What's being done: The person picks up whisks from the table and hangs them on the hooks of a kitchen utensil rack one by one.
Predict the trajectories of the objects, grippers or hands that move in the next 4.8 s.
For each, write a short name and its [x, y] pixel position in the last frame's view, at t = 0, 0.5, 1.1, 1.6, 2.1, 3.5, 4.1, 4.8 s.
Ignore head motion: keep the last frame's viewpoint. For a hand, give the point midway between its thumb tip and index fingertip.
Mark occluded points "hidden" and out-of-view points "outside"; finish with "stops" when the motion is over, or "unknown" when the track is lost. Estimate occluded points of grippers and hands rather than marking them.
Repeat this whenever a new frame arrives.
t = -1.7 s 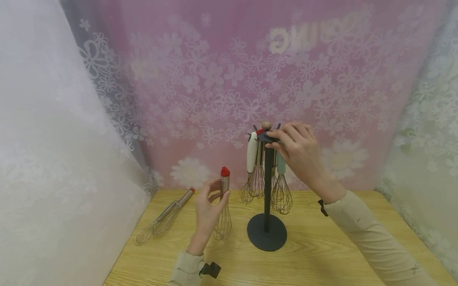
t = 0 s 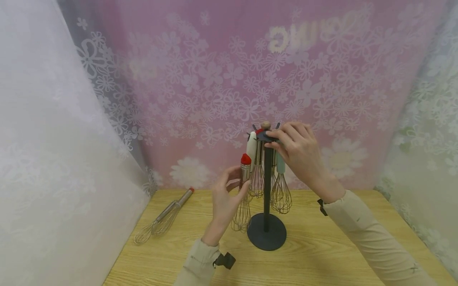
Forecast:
steel whisk with red tip: [243, 192] [244, 183] [246, 175] [242, 174] [247, 176] [256, 174] stops
left hand: [251, 175] [252, 164] [255, 158] [254, 156] [258, 158] [264, 157] stops

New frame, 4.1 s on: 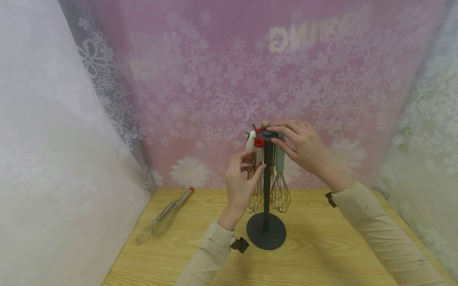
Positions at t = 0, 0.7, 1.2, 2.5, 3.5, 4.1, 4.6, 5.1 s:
left hand: [264, 158] [263, 160] [255, 161] [207, 180] [194, 194] [188, 200] [190, 202] [193, 205]

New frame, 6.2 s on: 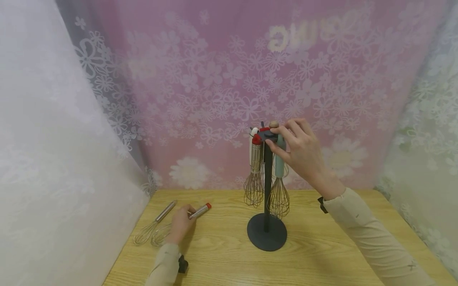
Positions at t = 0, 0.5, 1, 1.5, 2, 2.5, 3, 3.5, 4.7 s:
steel whisk with red tip: [182, 222] [185, 226] [189, 231] [193, 233] [194, 233] [194, 233] [200, 228] [206, 223] [221, 211]
left hand: [200, 214] [204, 217] [209, 221] [213, 225] [218, 221] [220, 221] [224, 214] [226, 207] [229, 192]

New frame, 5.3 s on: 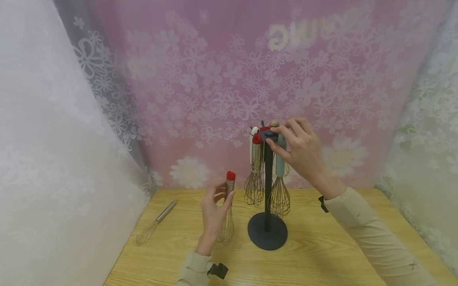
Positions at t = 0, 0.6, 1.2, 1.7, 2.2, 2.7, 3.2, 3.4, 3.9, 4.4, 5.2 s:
steel whisk with red tip: [228, 206] [235, 201] [240, 197] [244, 192] [247, 188] [248, 185] [249, 184] [249, 183] [252, 179] [253, 176] [246, 174]
left hand: [236, 187] [243, 181] [248, 177] [252, 173] [255, 168] [255, 164] [256, 163] [257, 162] [259, 159] [261, 156] [258, 153]

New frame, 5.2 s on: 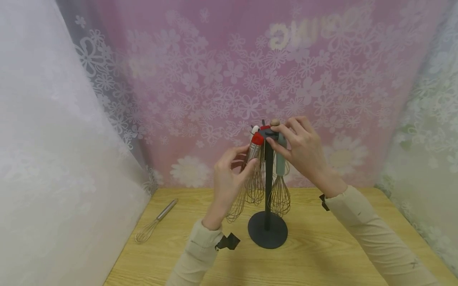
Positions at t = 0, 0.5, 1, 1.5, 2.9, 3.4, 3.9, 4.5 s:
steel whisk with red tip: [246, 173] [245, 174] [253, 176] [257, 174] [258, 174] [260, 174] [254, 170] [254, 170]
left hand: [259, 152] [259, 154] [264, 156] [267, 157] [267, 157] [266, 157] [248, 157] [223, 162]

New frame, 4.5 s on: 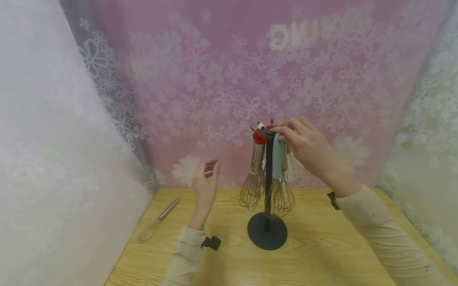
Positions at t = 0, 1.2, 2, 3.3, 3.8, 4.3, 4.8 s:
left hand: [224, 162] [188, 181] [178, 190] [173, 209] [175, 210] [177, 212] [178, 213]

